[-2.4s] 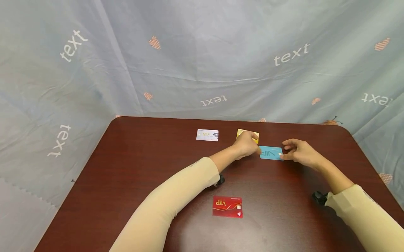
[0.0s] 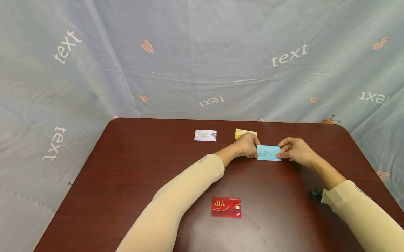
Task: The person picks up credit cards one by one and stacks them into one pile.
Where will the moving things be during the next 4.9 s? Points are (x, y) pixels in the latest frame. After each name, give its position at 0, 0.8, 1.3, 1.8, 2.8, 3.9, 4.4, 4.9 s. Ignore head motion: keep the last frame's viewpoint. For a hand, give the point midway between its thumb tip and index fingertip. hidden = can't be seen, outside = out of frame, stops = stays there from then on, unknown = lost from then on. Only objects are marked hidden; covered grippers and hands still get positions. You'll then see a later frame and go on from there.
light blue VIP card: (269, 153) (267, 151) (264, 151) (261, 152) (253, 156) (241, 172) (238, 178) (235, 185)
left hand: (250, 152) (248, 149) (245, 147) (241, 149) (232, 152) (221, 169) (219, 175) (214, 181)
right hand: (267, 151) (267, 148) (264, 149) (261, 150) (253, 155) (242, 169) (239, 174) (236, 181)

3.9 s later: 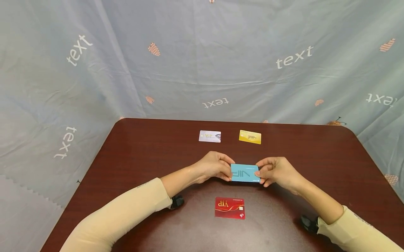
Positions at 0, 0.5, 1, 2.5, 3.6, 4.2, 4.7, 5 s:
light blue VIP card: (245, 173) (242, 179) (238, 186) (230, 206) stops
left hand: (225, 169) (222, 176) (218, 181) (210, 200) (207, 200) (206, 196) (199, 181) (192, 169)
right hand: (246, 170) (243, 175) (240, 181) (231, 202) (231, 203) (232, 199) (233, 180) (233, 170)

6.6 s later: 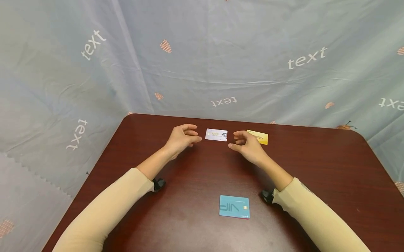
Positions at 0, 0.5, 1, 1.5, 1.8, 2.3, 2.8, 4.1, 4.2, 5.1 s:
white VIP card: (217, 135) (217, 135) (217, 135) (216, 135) (217, 135) (217, 135) (217, 135) (220, 136) (220, 136) (222, 144)
left hand: (191, 132) (196, 130) (199, 130) (201, 132) (201, 133) (201, 134) (201, 134) (203, 133) (203, 133) (203, 140)
right hand: (223, 139) (220, 137) (218, 135) (217, 134) (216, 134) (216, 136) (217, 136) (220, 135) (220, 135) (222, 141)

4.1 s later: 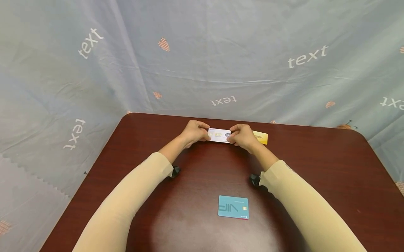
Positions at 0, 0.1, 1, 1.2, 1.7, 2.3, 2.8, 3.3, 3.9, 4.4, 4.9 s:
white VIP card: (220, 136) (220, 136) (221, 143) (223, 145) (224, 153) (227, 162) (229, 170) (231, 177) (233, 188) (234, 198) (233, 204)
left hand: (203, 133) (203, 133) (202, 139) (203, 143) (205, 149) (208, 158) (209, 165) (211, 172) (212, 181) (214, 190) (214, 196)
right hand: (219, 135) (220, 135) (222, 141) (223, 143) (226, 150) (230, 159) (232, 166) (234, 173) (235, 183) (236, 192) (236, 198)

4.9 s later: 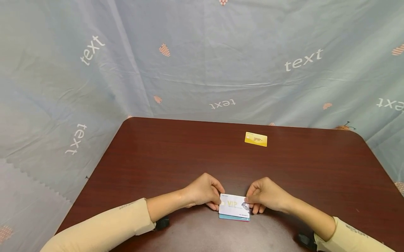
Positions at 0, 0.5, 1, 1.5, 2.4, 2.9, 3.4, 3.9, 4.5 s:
left hand: (215, 198) (214, 201) (213, 202) (212, 202) (213, 180) (218, 159) (226, 145) (234, 137) (240, 129)
right hand: (237, 200) (238, 203) (238, 203) (238, 203) (246, 190) (255, 170) (260, 156) (261, 140) (263, 131)

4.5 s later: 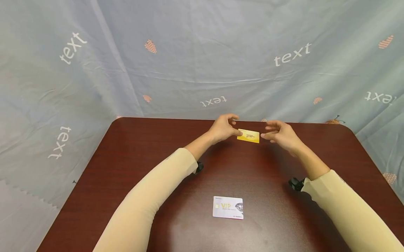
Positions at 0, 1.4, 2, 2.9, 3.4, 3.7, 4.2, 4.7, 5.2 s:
yellow card: (248, 136) (249, 136) (249, 136) (248, 135) (247, 136) (246, 137) (244, 138) (241, 143) (240, 146)
left hand: (232, 126) (232, 133) (232, 133) (231, 132) (229, 133) (228, 135) (225, 136) (223, 140) (221, 143)
right hand: (255, 128) (248, 134) (247, 136) (247, 137) (246, 135) (246, 134) (244, 136) (242, 141) (241, 144)

